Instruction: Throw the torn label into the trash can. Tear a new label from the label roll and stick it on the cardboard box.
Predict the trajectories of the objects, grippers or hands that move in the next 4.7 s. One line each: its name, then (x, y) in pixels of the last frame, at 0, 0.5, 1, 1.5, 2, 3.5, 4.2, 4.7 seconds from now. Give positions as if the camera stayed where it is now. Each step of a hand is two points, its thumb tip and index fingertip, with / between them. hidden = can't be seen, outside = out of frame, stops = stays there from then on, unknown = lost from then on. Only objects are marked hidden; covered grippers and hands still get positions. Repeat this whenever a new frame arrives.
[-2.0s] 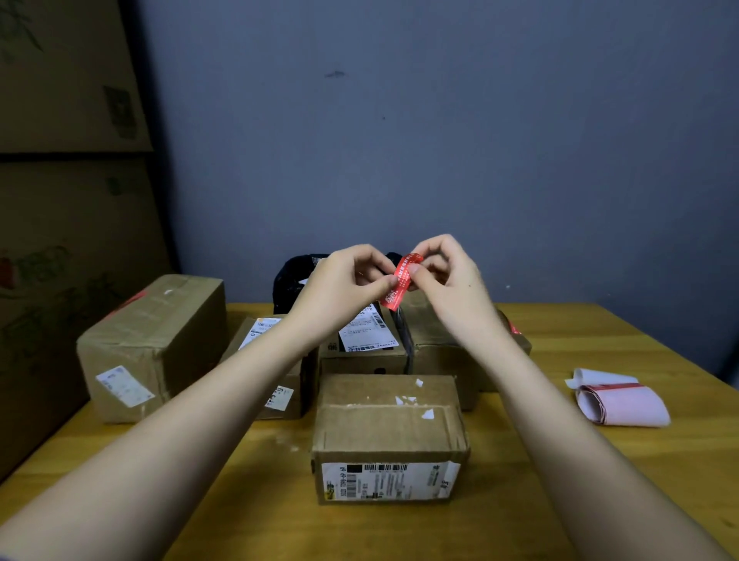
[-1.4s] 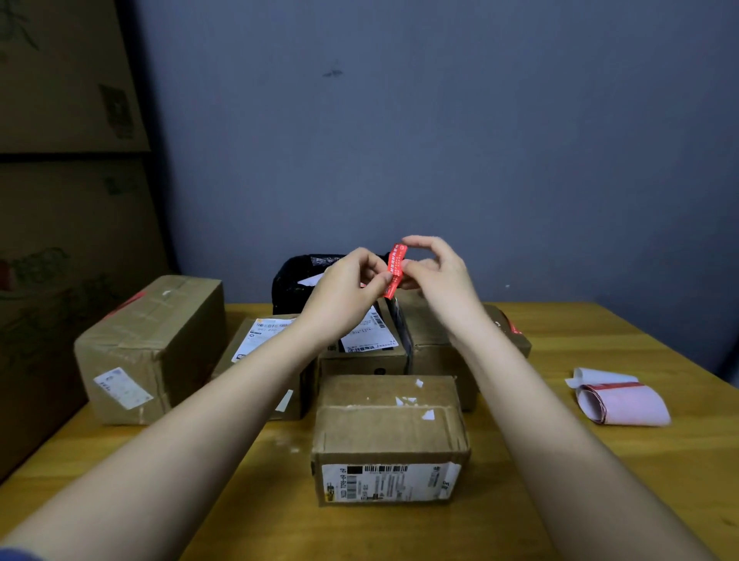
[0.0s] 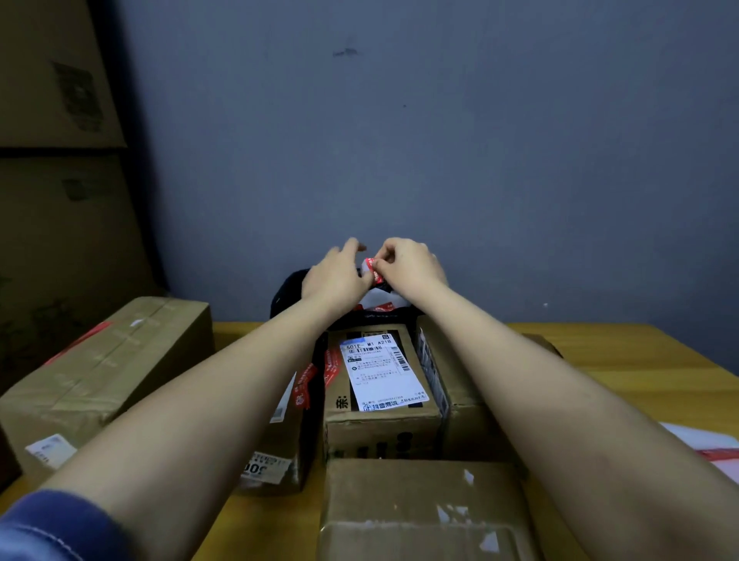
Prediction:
crumpled torn red label: (372, 271) (375, 265) (368, 285) hidden hidden hidden hidden hidden
pink label roll: (718, 458) (718, 458) (718, 458) (718, 458) (718, 458) (681, 483) (684, 488) (686, 487)
left hand: (368, 263)/(363, 251) (367, 263)/(369, 262) (356, 280)/(355, 288) (352, 266)/(351, 279) (572, 282)/(577, 294) (667, 491)/(679, 448) (666, 498)/(671, 443) (669, 494)/(664, 442)
right hand: (375, 259)/(375, 265) (384, 269)/(377, 266) (382, 273)/(372, 267) (403, 269)/(396, 270) (593, 306)/(580, 310) (723, 473)/(723, 455) (728, 480)/(720, 457) (727, 479)/(734, 464)

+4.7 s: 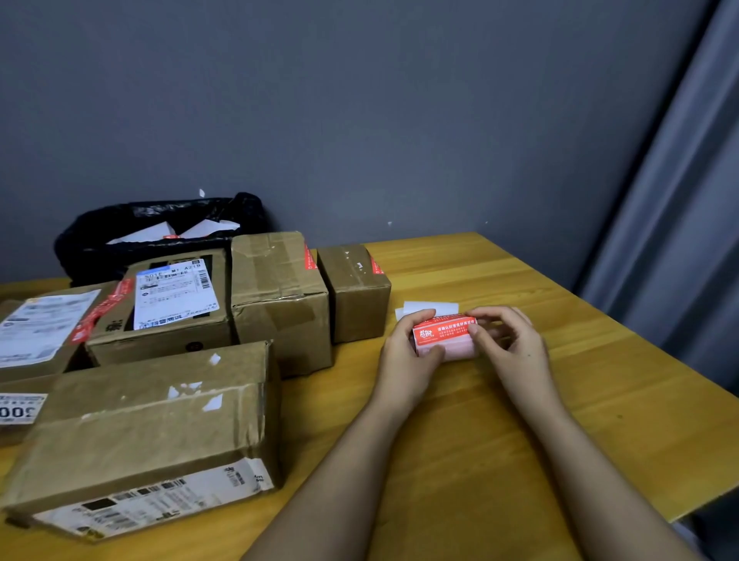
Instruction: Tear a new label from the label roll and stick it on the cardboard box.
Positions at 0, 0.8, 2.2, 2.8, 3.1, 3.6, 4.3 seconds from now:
pink label roll: (446, 340) (442, 338) (453, 346) (413, 341) stops
fresh red label: (445, 331) (440, 328) (453, 329) (446, 308) (330, 278) (159, 348) (155, 401)
left hand: (436, 349)/(436, 311) (435, 346)/(431, 307) (440, 355)/(430, 307) (425, 287)/(424, 281) (276, 249)/(279, 235) (99, 332)/(84, 308) (94, 364)/(104, 337)
right hand: (470, 327)/(468, 313) (464, 332)/(466, 330) (490, 316)/(482, 309) (479, 291)/(481, 279) (375, 253)/(377, 241) (201, 314)/(201, 303) (193, 380)/(187, 363)

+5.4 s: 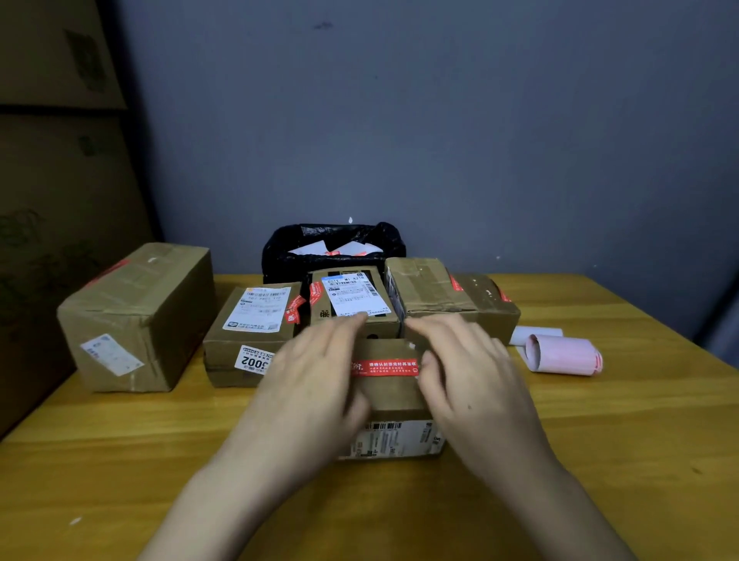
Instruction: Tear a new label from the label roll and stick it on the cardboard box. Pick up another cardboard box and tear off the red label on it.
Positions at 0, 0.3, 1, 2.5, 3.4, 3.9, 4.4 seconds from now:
pink label roll: (563, 355) (563, 355) (563, 355) (563, 355) (614, 371) (635, 383) (638, 380)
fresh red label: (386, 368) (385, 367) (384, 364) (570, 240) (599, 234) (588, 279) (580, 279)
cardboard box with white label scraps: (388, 401) (388, 401) (388, 401) (570, 306) (602, 276) (585, 311) (574, 306)
left hand: (364, 383)/(364, 312) (379, 417)/(369, 368) (374, 451)/(330, 355) (562, 282)/(488, 216) (619, 270)/(559, 232) (613, 312)/(559, 268) (609, 311)/(552, 272)
right hand: (427, 350)/(409, 323) (389, 419)/(389, 351) (388, 407)/(427, 358) (662, 290)/(662, 265) (619, 377)/(608, 359) (632, 387)/(626, 374) (637, 387)/(629, 376)

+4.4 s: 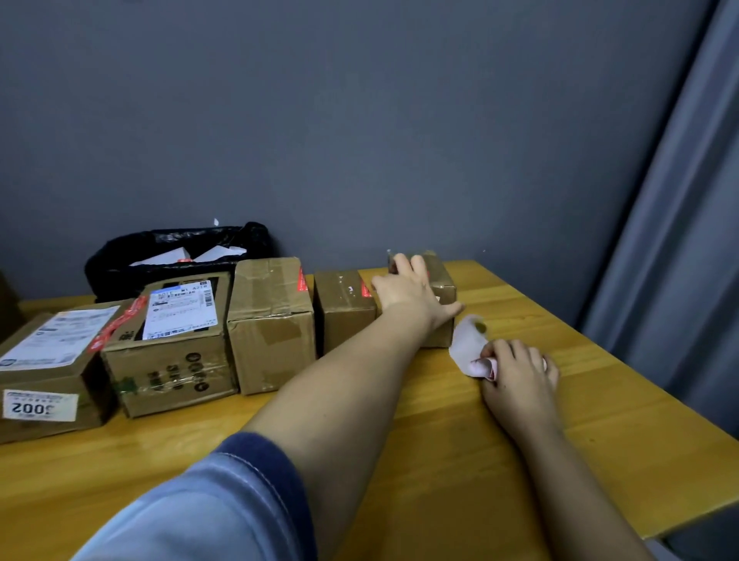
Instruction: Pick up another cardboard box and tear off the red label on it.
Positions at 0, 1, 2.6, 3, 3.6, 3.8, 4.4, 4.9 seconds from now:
pink label roll: (486, 364) (497, 371) (523, 375) stops
fresh red label: (427, 266) (408, 266) stops
cardboard box with white label scraps: (430, 295) (411, 297) stops
small cardboard box with 507-P802 shipping label: (345, 305) (345, 305) (366, 297) (327, 268) (222, 269) (187, 283) (110, 246) (188, 248)
red label with white print: hidden hidden hidden hidden (259, 225) (203, 239) (159, 234) (229, 243)
left hand: (460, 296)/(408, 262) (419, 320)/(397, 281) (333, 341)/(325, 282) (361, 316)/(300, 232) (217, 272)/(191, 256) (137, 292)/(132, 249) (93, 312)/(5, 266) (75, 323)/(73, 275)
right hand: (492, 370)/(486, 360) (485, 366)/(496, 356) (364, 290)/(377, 271) (324, 241)/(333, 213) (112, 293)/(111, 253) (206, 242)/(209, 225) (136, 288)/(216, 252) (159, 309)/(242, 211)

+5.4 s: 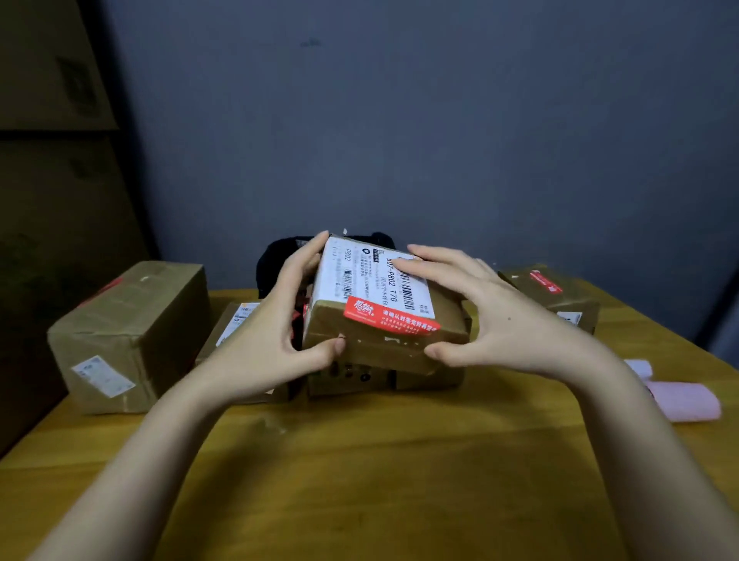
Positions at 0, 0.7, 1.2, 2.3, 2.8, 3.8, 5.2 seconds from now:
small cardboard box with 507-P802 shipping label: (387, 305) (361, 316) (356, 314) (353, 307) (351, 308) (354, 308) (348, 312)
red label with white print: (390, 318) (371, 315) (377, 332) (387, 340) (383, 338) (391, 337) (390, 341)
left hand: (351, 341)/(327, 230) (343, 350)/(297, 279) (343, 361)/(285, 281) (339, 368)/(272, 286) (346, 368)/(267, 294) stops
right hand: (422, 345)/(396, 259) (411, 304)/(407, 289) (412, 322)/(415, 313) (413, 319)/(418, 308) (410, 326)/(410, 313) (413, 323)/(421, 327) (414, 331)/(420, 324)

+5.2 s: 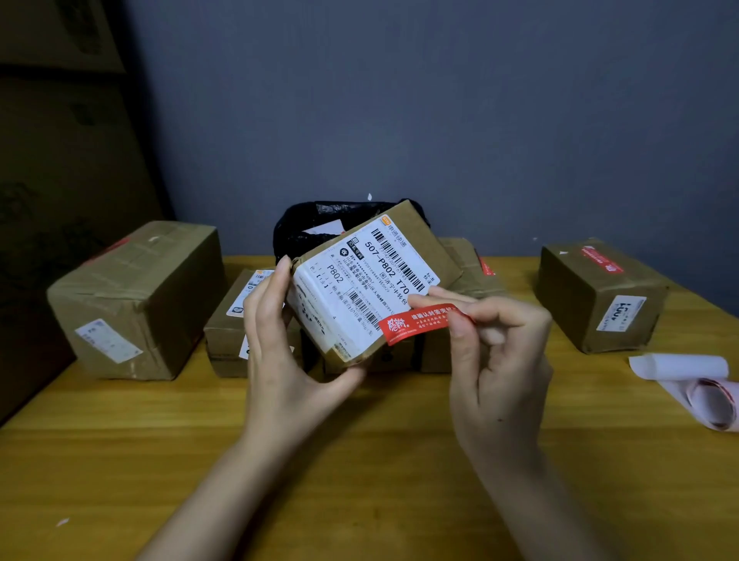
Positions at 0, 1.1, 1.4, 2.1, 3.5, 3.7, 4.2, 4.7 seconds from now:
small cardboard box with 507-P802 shipping label: (373, 283) (368, 284) (409, 313) (424, 421) (413, 419) stops
red label with white print: (425, 322) (450, 319) (464, 300) (486, 339) (417, 344) (411, 354) (406, 364) (406, 372)
left hand: (363, 351)/(282, 257) (359, 350)/(275, 255) (379, 370)/(294, 245) (373, 378)/(348, 370) (379, 323)/(372, 347) (374, 331)/(361, 366) (374, 338)/(353, 339) (377, 344)/(354, 340)
right hand: (456, 311)/(464, 303) (488, 303)/(499, 300) (500, 292)/(497, 296) (516, 331)/(500, 332) (450, 325)/(457, 349) (439, 332)/(451, 353) (429, 339)/(448, 358) (429, 345)/(444, 360)

